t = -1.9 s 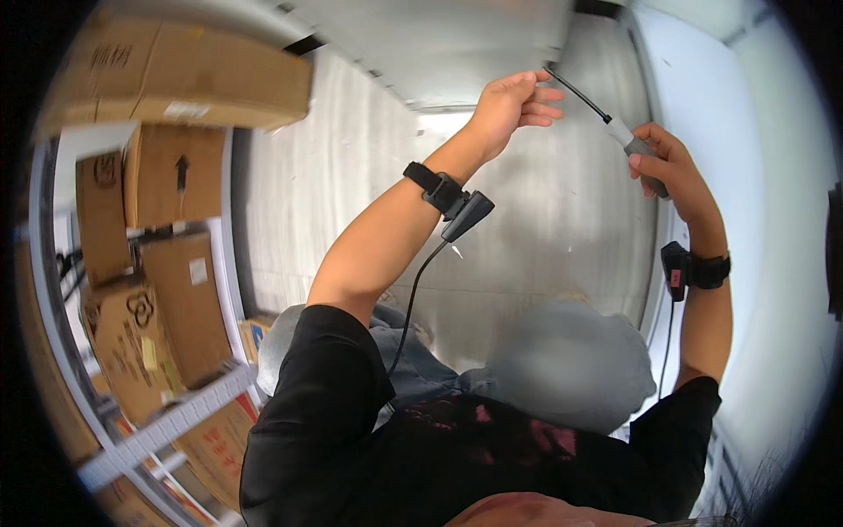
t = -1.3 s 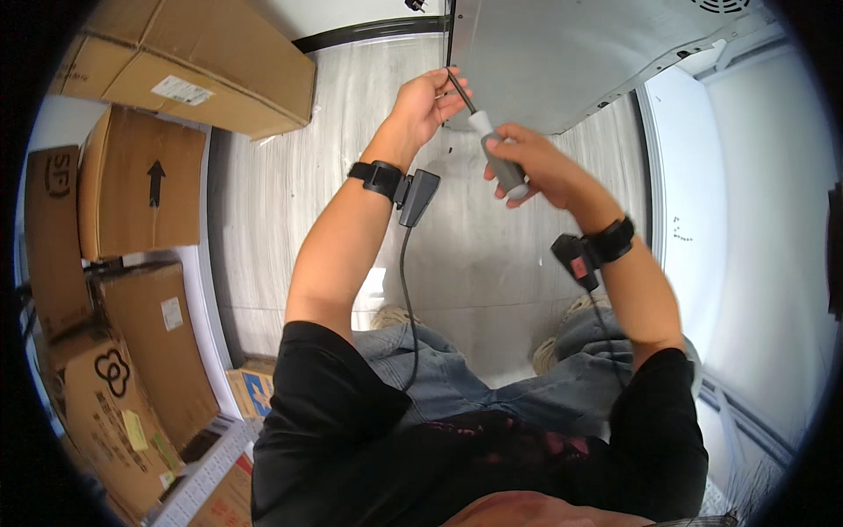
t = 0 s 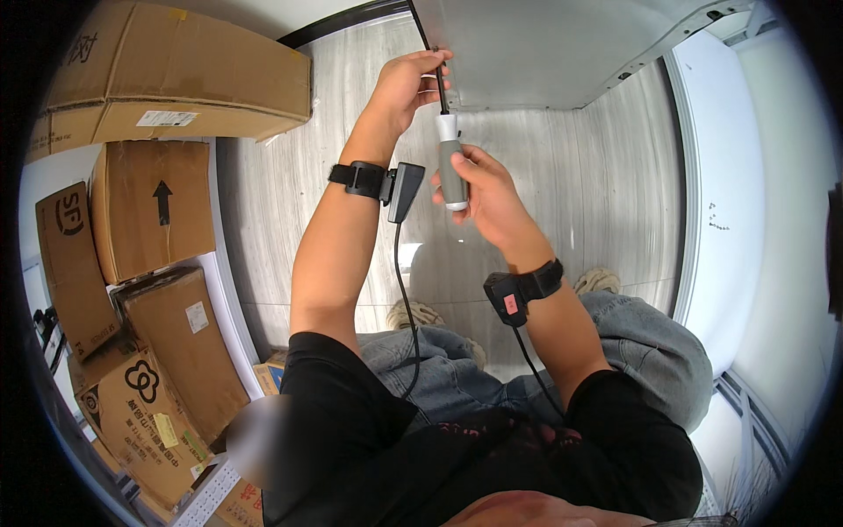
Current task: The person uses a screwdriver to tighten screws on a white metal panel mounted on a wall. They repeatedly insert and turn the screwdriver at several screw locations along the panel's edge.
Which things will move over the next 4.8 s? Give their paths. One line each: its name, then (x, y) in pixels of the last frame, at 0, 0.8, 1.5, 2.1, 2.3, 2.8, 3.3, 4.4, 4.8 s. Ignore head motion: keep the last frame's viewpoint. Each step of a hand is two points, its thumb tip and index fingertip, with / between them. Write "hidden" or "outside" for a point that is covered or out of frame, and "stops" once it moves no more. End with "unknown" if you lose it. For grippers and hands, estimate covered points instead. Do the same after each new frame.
gray-handled screwdriver: (448, 128) (452, 130) (450, 130) (449, 130) (445, 131) (449, 132) (446, 133) (583, 133) (766, 149)
small metal screw: (436, 49) (438, 47) (436, 47) (437, 48) (434, 48) (434, 49) (433, 49) (514, 70) (679, 60)
left hand: (438, 56)/(451, 57) (451, 64)/(448, 63) (449, 63)/(445, 63) (446, 61)/(446, 64) (445, 59)/(447, 61) (444, 62)/(445, 60) (440, 59)/(445, 60) (518, 59)/(521, 65) (704, 74)/(708, 83)
right hand: (458, 153)/(442, 153) (437, 178)/(449, 163) (435, 184)/(444, 161) (437, 186)/(440, 155) (441, 184)/(439, 153) (447, 185)/(442, 158) (444, 185)/(440, 154) (601, 174)/(595, 151) (777, 181)/(772, 175)

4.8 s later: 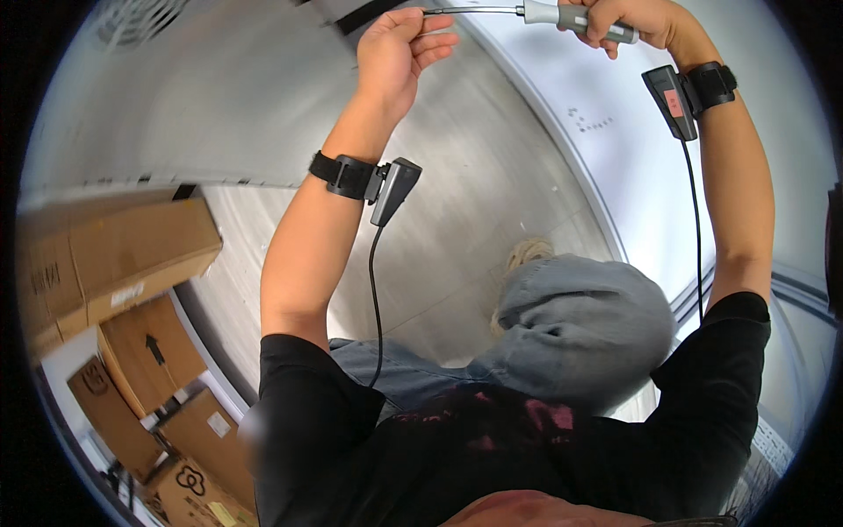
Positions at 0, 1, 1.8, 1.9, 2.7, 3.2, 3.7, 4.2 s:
gray-handled screwdriver: (539, 12) (612, 130) (380, 188) (337, 218) (348, 239) (349, 238) (342, 240) (348, 235)
small metal screw: (424, 12) (550, 95) hidden hidden hidden hidden hidden hidden
left hand: (412, 14)/(427, 16) (548, 94)/(545, 93) (311, 201)/(334, 184) (285, 211)/(304, 195) (317, 190)/(330, 181) (316, 191)/(328, 180) (322, 188)/(327, 184) (325, 189)/(326, 183)
right hand: (580, 32)/(575, 30) (627, 151)/(619, 143) (435, 211)/(431, 198) (377, 235)/(381, 221) (358, 262)/(358, 256) (360, 257)/(351, 258) (342, 270)/(349, 263) (355, 272)/(358, 253)

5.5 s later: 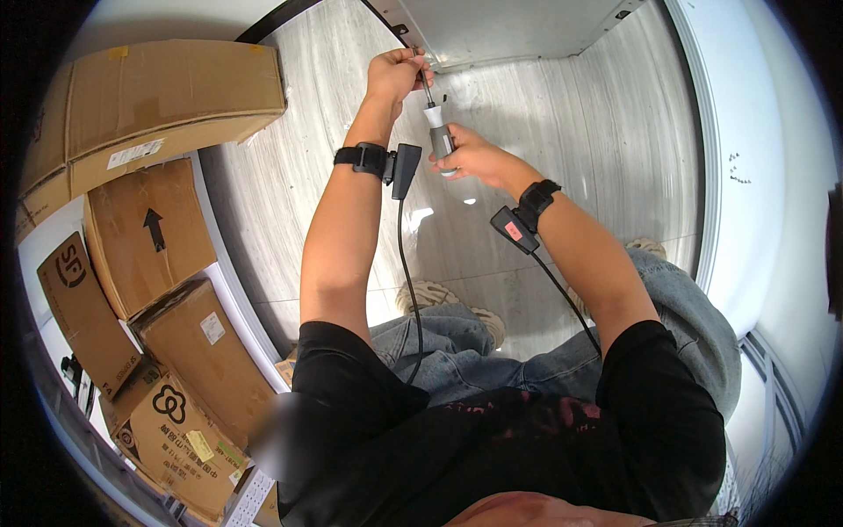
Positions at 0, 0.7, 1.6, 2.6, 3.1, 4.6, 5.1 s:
gray-handled screwdriver: (435, 116) (432, 116) (434, 116) (484, 119) (749, 112) (737, 154) (635, 122)
small metal screw: (415, 49) (413, 47) (414, 47) (444, 65) (650, 25) hidden hidden
left hand: (424, 56)/(425, 54) (425, 55)/(424, 56) (419, 55)/(422, 53) (436, 61)/(443, 59) (671, 31)/(677, 38) (679, 111)/(679, 107) (545, 87)/(568, 81)
right hand: (432, 163)/(434, 145) (428, 169)/(430, 150) (435, 166)/(438, 144) (490, 147)/(494, 146) (760, 151)/(762, 160) (743, 179)/(741, 174) (659, 154)/(665, 141)

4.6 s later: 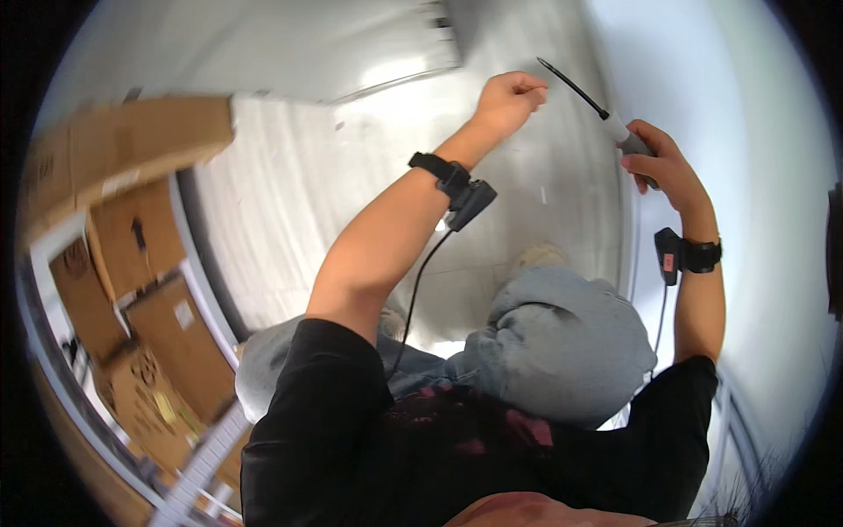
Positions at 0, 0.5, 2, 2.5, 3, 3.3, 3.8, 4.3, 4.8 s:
gray-handled screwdriver: (615, 128) (377, 134) (375, 160) stops
left hand: (537, 92)/(543, 88) (330, 121)/(352, 108) (365, 104)/(369, 101) (369, 106)/(369, 102) (368, 105)/(369, 102) (369, 107)/(368, 103) (370, 107)/(367, 102) (369, 108)/(366, 101) (360, 101)/(366, 100)
right hand: (625, 159)/(626, 153) (396, 160)/(417, 142) (375, 173)/(375, 176) (361, 183)/(381, 176) (371, 199)/(382, 179) (373, 200)/(387, 179) (372, 198)/(390, 180) (377, 198)/(391, 179) (369, 200)/(388, 182)

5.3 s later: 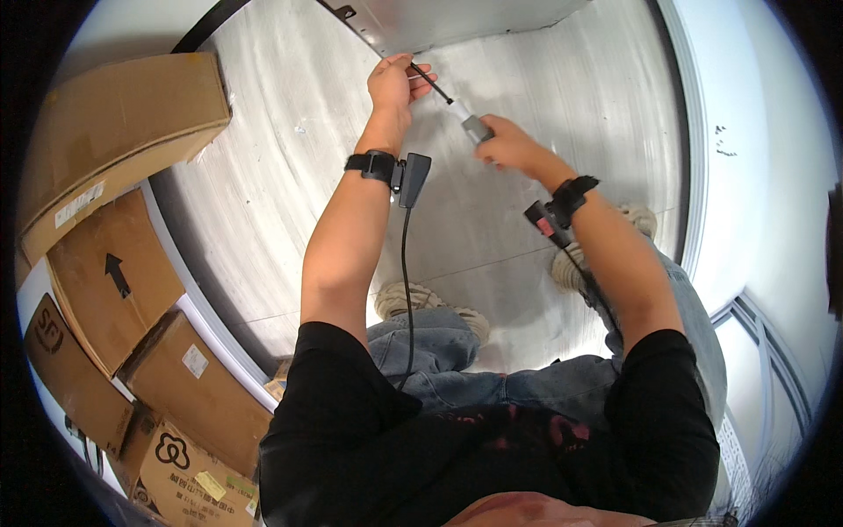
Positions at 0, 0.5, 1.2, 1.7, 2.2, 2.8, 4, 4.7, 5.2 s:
gray-handled screwdriver: (458, 111) (741, 80) (730, 169) (735, 167) (730, 174) (642, 73) (519, 93) stops
small metal screw: (410, 62) (623, 2) (698, 112) (686, 99) (683, 106) hidden hidden hidden hidden
left hand: (405, 58)/(412, 56) (646, 5)/(656, 13) (716, 111)/(711, 116) (708, 93)/(706, 98) (694, 105)/(696, 106) (589, 48)/(593, 43) (497, 46)/(503, 49) (497, 39)/(501, 39) (499, 39)/(501, 42)
right hand: (471, 150)/(474, 135) (761, 107)/(762, 119) (736, 187)/(733, 188) (740, 184)/(736, 185) (734, 191)/(731, 193) (660, 94)/(660, 102) (532, 115)/(520, 126) (534, 109)/(518, 120) (527, 107)/(517, 119)

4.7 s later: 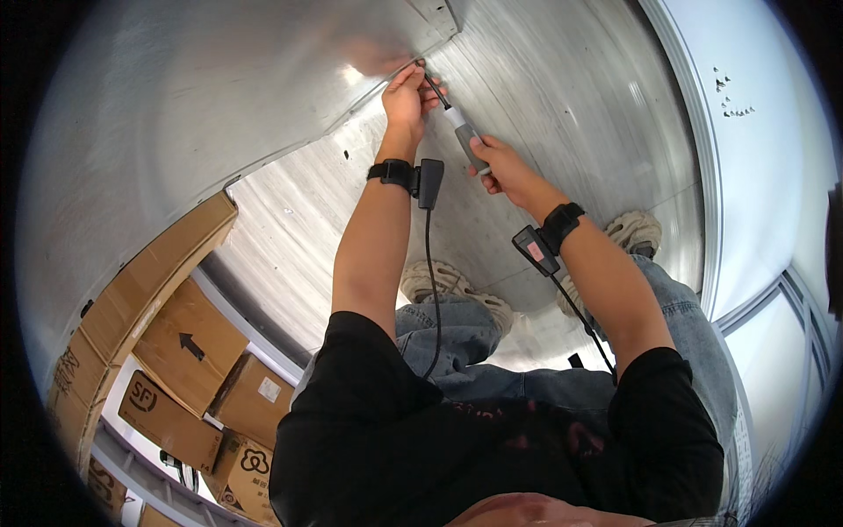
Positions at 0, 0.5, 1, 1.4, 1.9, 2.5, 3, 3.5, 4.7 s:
gray-handled screwdriver: (454, 117) (456, 116) (457, 116) (453, 117) (450, 119) (449, 120) (450, 120) (445, 120) (441, 130)
left hand: (418, 70)/(425, 65) (420, 70)/(425, 70) (435, 77)/(436, 80) (428, 69)/(426, 72) (426, 70)/(421, 67) (423, 69)/(420, 68) (427, 66)/(422, 65) (418, 67)/(422, 65) (412, 70)/(424, 71)
right hand: (473, 139)/(467, 149) (467, 139)/(468, 147) (463, 149)/(480, 135) (465, 163)/(474, 128) (464, 167)/(470, 142) (458, 170)/(466, 139) (460, 162)/(471, 130) (453, 172)/(459, 143) (447, 175)/(459, 149)

